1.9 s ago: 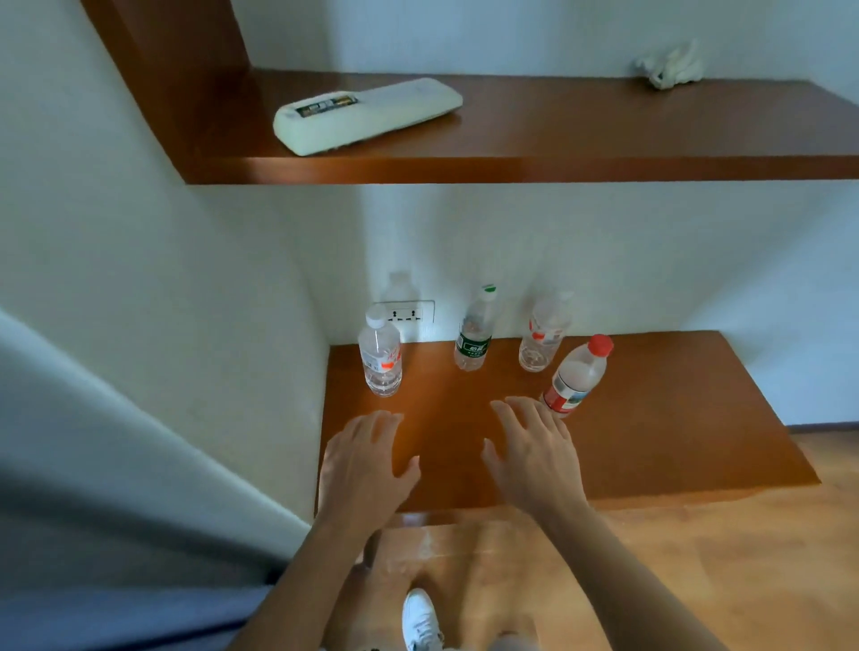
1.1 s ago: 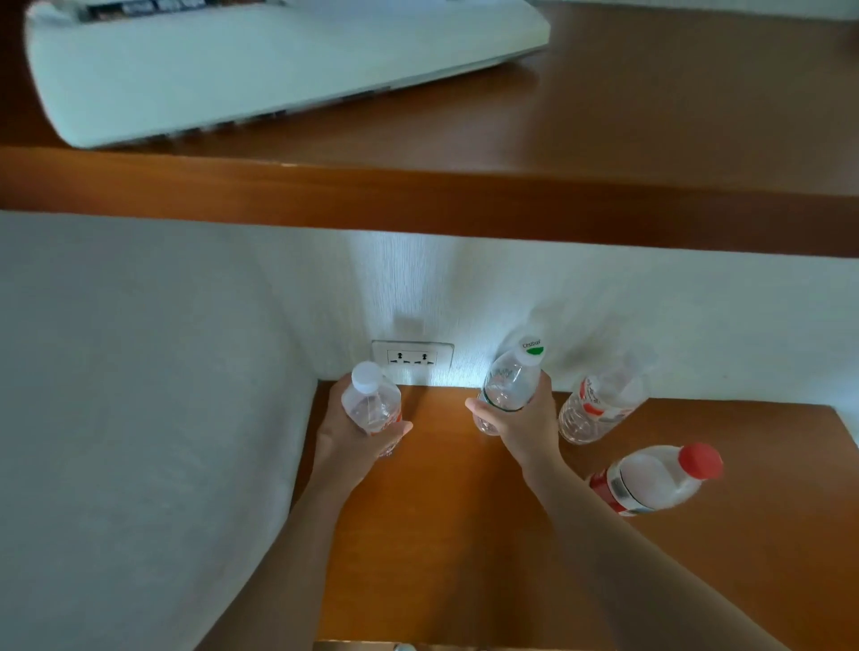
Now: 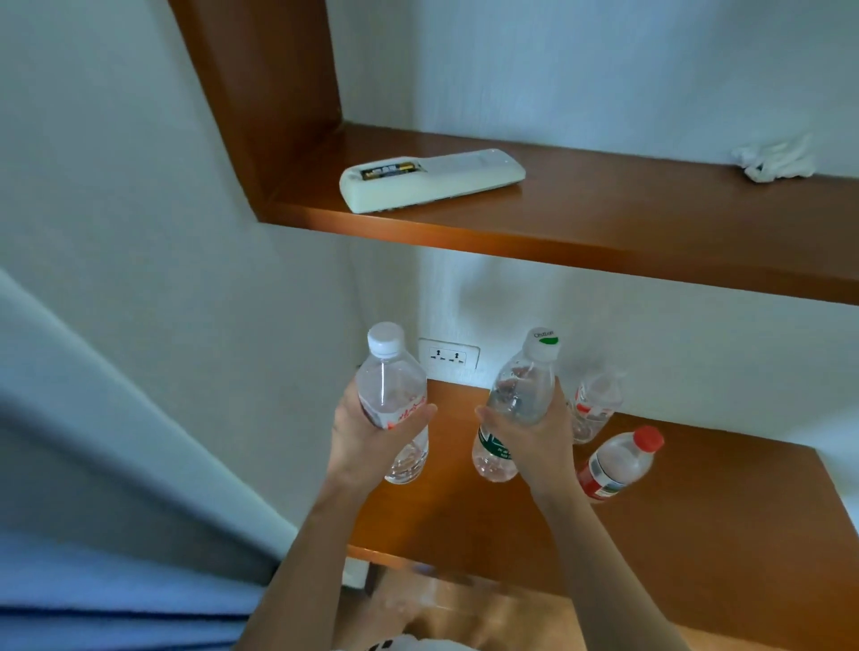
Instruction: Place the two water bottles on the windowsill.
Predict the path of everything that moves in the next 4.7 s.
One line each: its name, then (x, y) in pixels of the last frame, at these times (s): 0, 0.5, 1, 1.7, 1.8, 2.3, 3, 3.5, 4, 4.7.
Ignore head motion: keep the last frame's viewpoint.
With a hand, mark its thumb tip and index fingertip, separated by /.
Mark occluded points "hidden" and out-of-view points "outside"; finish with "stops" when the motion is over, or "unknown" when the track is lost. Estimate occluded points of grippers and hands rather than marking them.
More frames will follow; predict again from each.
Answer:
white-capped bottle with red and white label: (395, 400) (319, 482) outside hidden hidden hidden hidden hidden hidden hidden
green-label bottle with white and green cap: (518, 400) (438, 429) outside hidden hidden hidden hidden hidden hidden hidden
left hand: (431, 408)/(389, 367) (366, 465)/(322, 441) outside unknown
right hand: (477, 405)/(512, 372) (397, 462)/(416, 404) outside unknown

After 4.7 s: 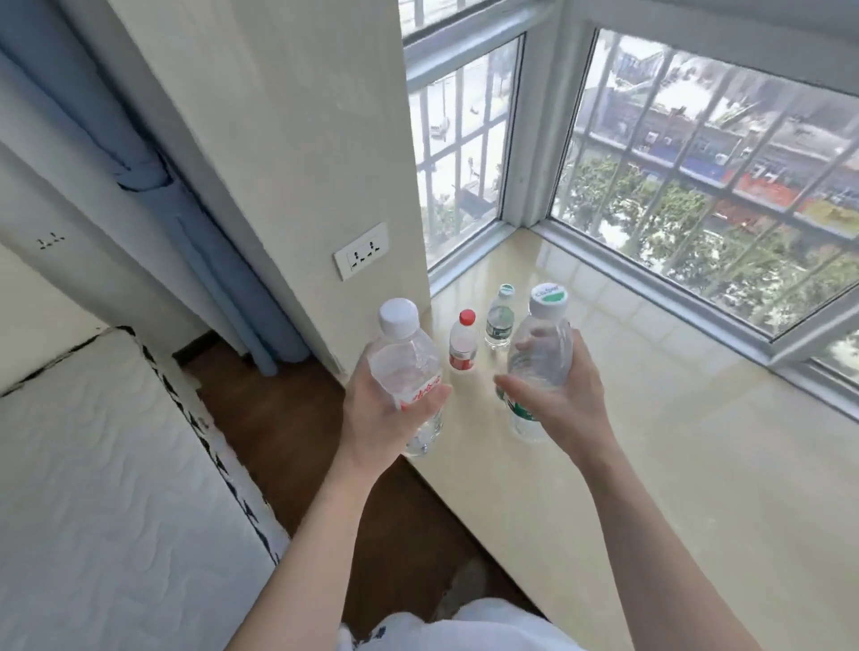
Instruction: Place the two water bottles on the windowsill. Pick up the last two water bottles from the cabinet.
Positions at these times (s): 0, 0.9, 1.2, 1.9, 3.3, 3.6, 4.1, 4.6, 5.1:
white-capped bottle with red and white label: (405, 373) (618, 383) (615, 401) (597, 395) (613, 384) (613, 384) (613, 384) (613, 384) hidden
green-label bottle with white and green cap: (538, 360) (736, 436) (693, 450) (663, 434) (660, 435) (660, 435) (660, 435) (660, 435) hidden
left hand: (447, 387)/(411, 348) (639, 415)/(628, 384) (628, 430)/(620, 399) (614, 417)/(601, 390) (589, 457)/(587, 430) (643, 452)/(654, 416) (783, 479)/(823, 434) outside unknown
right hand: (494, 380)/(528, 343) (668, 444)/(715, 449) (644, 456)/(684, 465) (621, 441)/(656, 439) (648, 510)/(661, 503) (716, 490)/(739, 476) outside outside unknown

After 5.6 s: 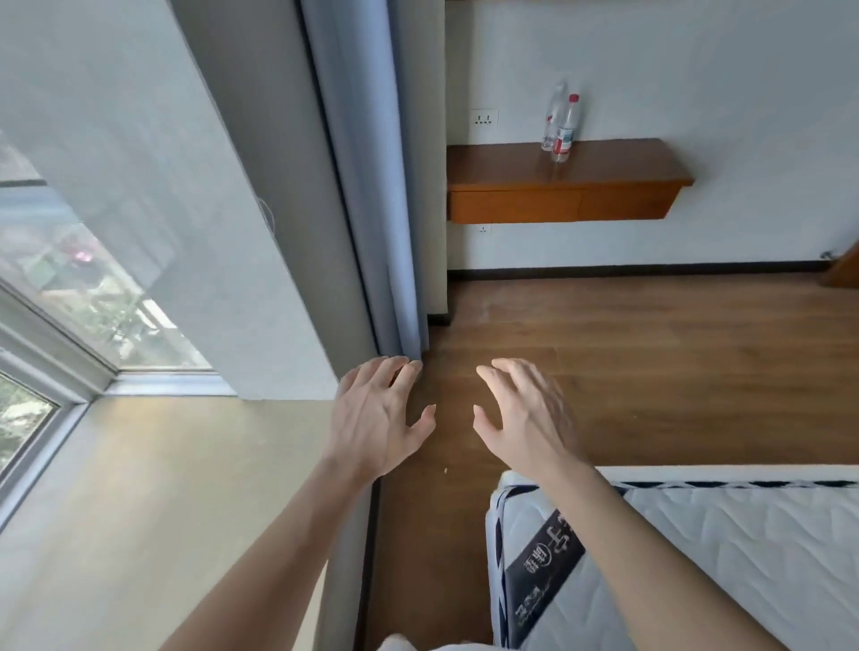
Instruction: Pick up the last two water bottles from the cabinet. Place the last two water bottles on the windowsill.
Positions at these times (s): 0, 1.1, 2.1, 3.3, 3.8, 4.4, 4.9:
red-capped water bottle: (566, 129) (566, 129) (566, 129) (566, 129) (565, 126) (542, 104) (535, 80)
white-capped bottle with red and white label: (554, 117) (554, 117) (554, 117) (554, 117) (554, 116) (557, 103) (571, 69)
left hand: (428, 409)/(412, 374) (499, 179)/(499, 164) (585, 123)/(580, 113) (574, 128)/(557, 116) (581, 122)/(562, 118) (557, 94)/(537, 99) (551, 66)/(527, 75)
right hand: (484, 412)/(488, 380) (521, 208)/(532, 194) (608, 138)/(617, 128) (576, 121)/(575, 112) (553, 122)/(551, 113) (550, 108)/(552, 101) (563, 74)/(566, 65)

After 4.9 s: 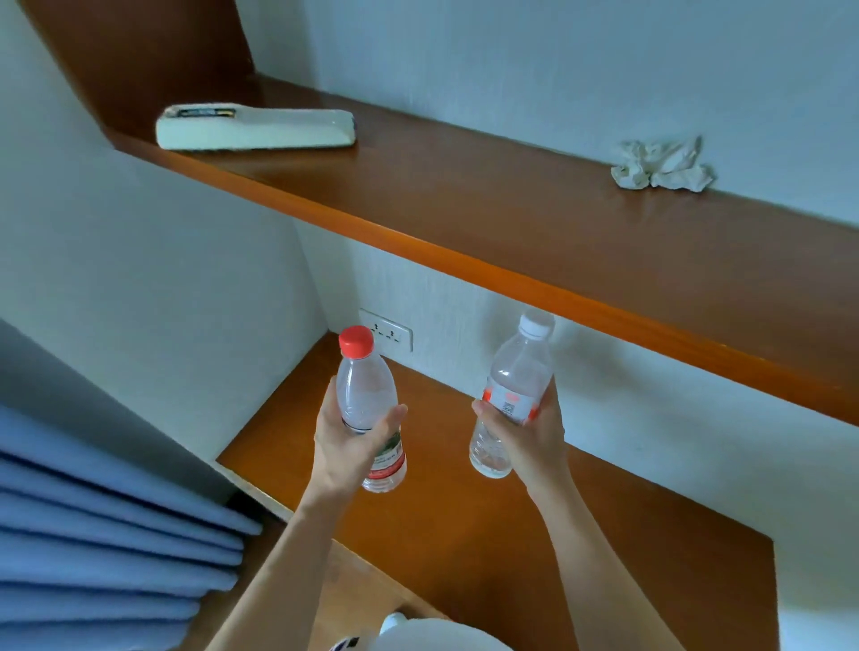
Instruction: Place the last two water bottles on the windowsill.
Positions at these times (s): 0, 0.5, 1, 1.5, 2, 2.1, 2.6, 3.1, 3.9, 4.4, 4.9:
red-capped water bottle: (369, 407) (144, 611) outside hidden hidden hidden hidden hidden hidden hidden hidden
white-capped bottle with red and white label: (513, 393) (320, 467) outside outside hidden hidden hidden hidden hidden hidden hidden
left hand: (406, 409)/(370, 371) (195, 590)/(126, 568) outside unknown
right hand: (475, 407)/(513, 369) (284, 526)/(303, 434) outside unknown

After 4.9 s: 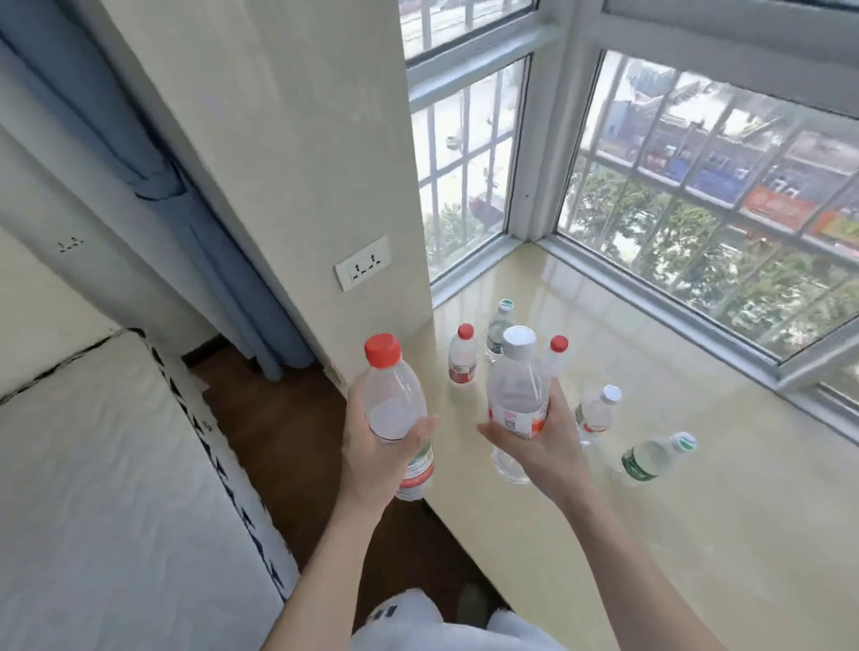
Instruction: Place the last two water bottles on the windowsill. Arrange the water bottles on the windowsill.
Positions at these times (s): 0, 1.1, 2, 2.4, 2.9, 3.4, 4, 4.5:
red-capped water bottle: (397, 413) (607, 389) (580, 435) stops
white-capped bottle with red and white label: (518, 400) (666, 455) (636, 484) (638, 486) (637, 490) stops
left hand: (434, 422)/(386, 367) (600, 451)/(598, 420) (571, 478)/(572, 440) (551, 476)/(559, 447) (550, 475)/(556, 446) (549, 473)/(558, 447) (461, 449)/(463, 421) (460, 381)/(468, 344)
right hand: (480, 430)/(510, 387) (613, 483)/(659, 490) (595, 491)/(630, 502) (596, 507)/(629, 498) (595, 515)/(621, 507) (597, 522)/(620, 510) (521, 529)/(545, 515) (491, 403)/(539, 392)

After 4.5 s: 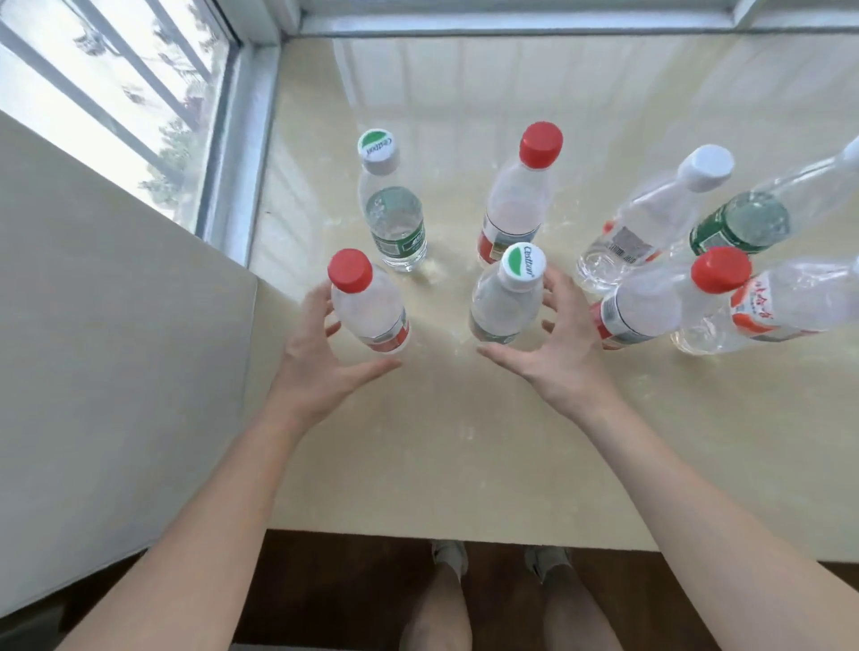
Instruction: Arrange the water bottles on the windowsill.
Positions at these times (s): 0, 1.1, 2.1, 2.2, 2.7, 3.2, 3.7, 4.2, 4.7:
red-capped water bottle: (518, 199) (518, 199) (514, 196) (513, 195) (506, 201) (506, 200) (500, 181) stops
left hand: (400, 363)/(353, 288) (328, 336)/(305, 267) (404, 239)/(391, 176) (403, 239)/(391, 176) (397, 236)/(391, 177) (402, 236)/(383, 178) (298, 165)/(280, 84) (744, 179)/(713, 109) (710, 228)/(685, 148)
right hand: (478, 351)/(529, 268) (524, 378)/(561, 277) (489, 229)/(516, 186) (489, 230)/(514, 190) (478, 238)/(506, 194) (478, 241)/(509, 188) (640, 188)/(650, 93) outside (840, 227)/(838, 148)

